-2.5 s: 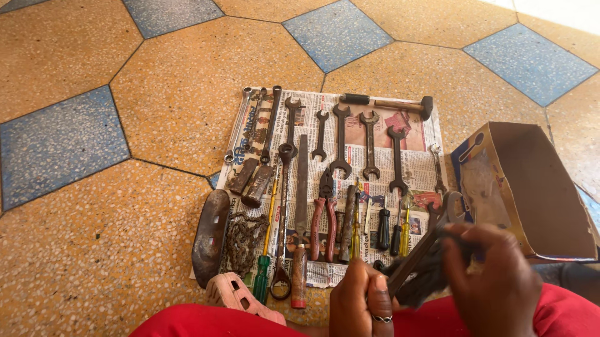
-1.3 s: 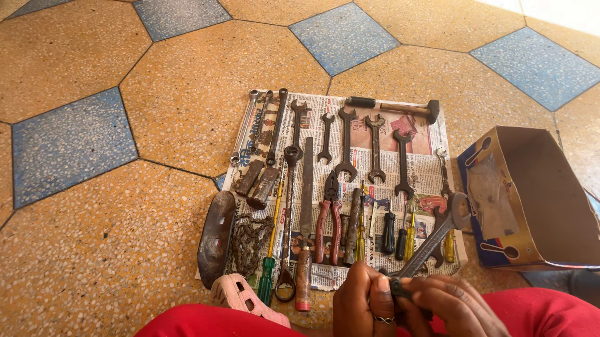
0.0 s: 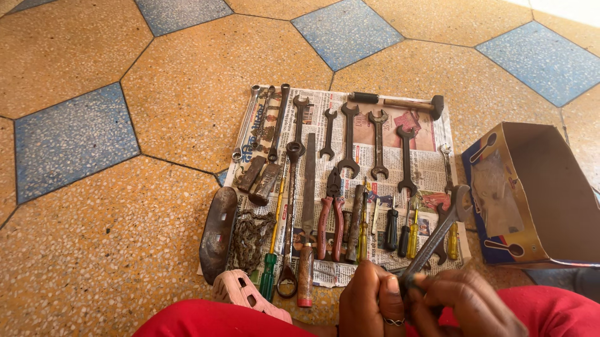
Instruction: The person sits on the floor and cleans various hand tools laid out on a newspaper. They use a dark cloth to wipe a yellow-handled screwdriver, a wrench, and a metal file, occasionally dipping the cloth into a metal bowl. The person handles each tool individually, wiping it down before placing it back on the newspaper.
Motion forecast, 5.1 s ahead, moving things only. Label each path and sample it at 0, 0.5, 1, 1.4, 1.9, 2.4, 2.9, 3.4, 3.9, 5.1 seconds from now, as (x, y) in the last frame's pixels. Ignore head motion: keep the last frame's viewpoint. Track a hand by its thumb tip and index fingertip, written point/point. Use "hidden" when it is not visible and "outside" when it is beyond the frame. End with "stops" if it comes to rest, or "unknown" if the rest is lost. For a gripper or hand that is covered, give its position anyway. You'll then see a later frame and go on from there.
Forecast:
large open-ended wrench: (431, 244) (432, 246) (430, 247) (430, 244) (427, 246) (428, 249) (419, 243) (404, 238) (415, 239) (434, 246)
dark cloth: (411, 284) (412, 285) (411, 285) (418, 283) (424, 283) (430, 282) (443, 269) (432, 266) (412, 276) (418, 283)
left hand: (391, 272)/(386, 291) (394, 274)/(389, 291) (392, 273)/(389, 290) (391, 272)/(388, 288) (388, 272)/(388, 289) (390, 273)/(390, 289) (361, 252)/(374, 273) (355, 247)/(368, 266) (366, 255)/(374, 273) (372, 266)/(383, 282)
right hand: (416, 286)/(431, 289) (415, 287)/(430, 293) (413, 287)/(429, 288) (421, 277)/(435, 280) (428, 265)/(440, 268) (440, 262)/(449, 260) (479, 257)/(468, 235) (472, 263)/(466, 244) (416, 289)/(414, 265) (425, 278)/(422, 264)

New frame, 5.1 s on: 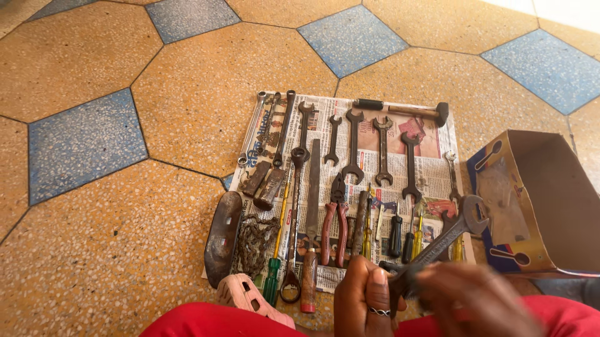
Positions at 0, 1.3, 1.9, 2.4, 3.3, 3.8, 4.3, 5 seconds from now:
large open-ended wrench: (435, 248) (431, 249) (421, 255) (397, 231) (422, 234) (426, 251) (439, 234) (446, 242)
dark cloth: (418, 285) (418, 289) (437, 270) (446, 261) (401, 270) (433, 258) (387, 264) (390, 266)
left hand: (372, 267)/(384, 283) (373, 268)/(376, 283) (369, 266)/(377, 282) (358, 243)/(365, 258) (381, 269)/(380, 268) (380, 266)/(381, 282) (401, 278)/(388, 281) (403, 280)/(387, 284)
right hand: (426, 280)/(423, 265) (427, 282)/(432, 272) (463, 238)/(466, 229) (493, 238)/(474, 220) (399, 281)/(406, 271) (467, 226)/(469, 223) (405, 272)/(406, 260) (409, 272)/(407, 264)

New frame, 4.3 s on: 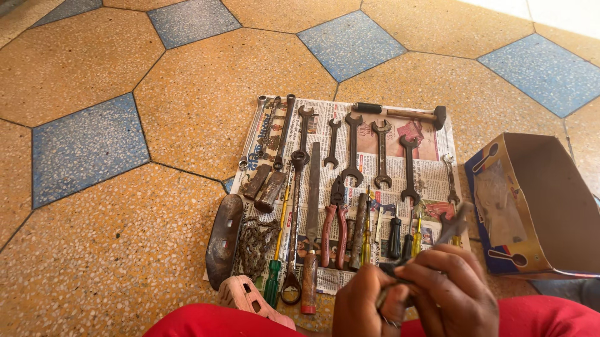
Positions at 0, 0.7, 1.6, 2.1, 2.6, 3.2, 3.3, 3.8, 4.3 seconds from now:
large open-ended wrench: (441, 242) (448, 249) (459, 239) (446, 250) (433, 288) (467, 276) (470, 277) (456, 304) (450, 309)
dark cloth: (389, 271) (391, 273) (401, 277) (392, 272) (416, 278) (410, 301) (416, 296) (430, 284) (441, 290)
left hand: (403, 285)/(390, 288) (405, 287)/(389, 291) (399, 286)/(385, 296) (405, 290)/(390, 300) (402, 305)/(387, 309) (401, 312)/(387, 308) (400, 313)/(387, 307) (405, 313)/(394, 300) outside/(425, 319)
right hand: (407, 279)/(408, 267) (411, 279)/(409, 272) (419, 274)/(416, 265) (414, 275)/(410, 271) (454, 271)/(447, 268) (446, 321)/(434, 313) (461, 317)/(453, 304) (475, 296)/(491, 287) (493, 316)/(492, 308)

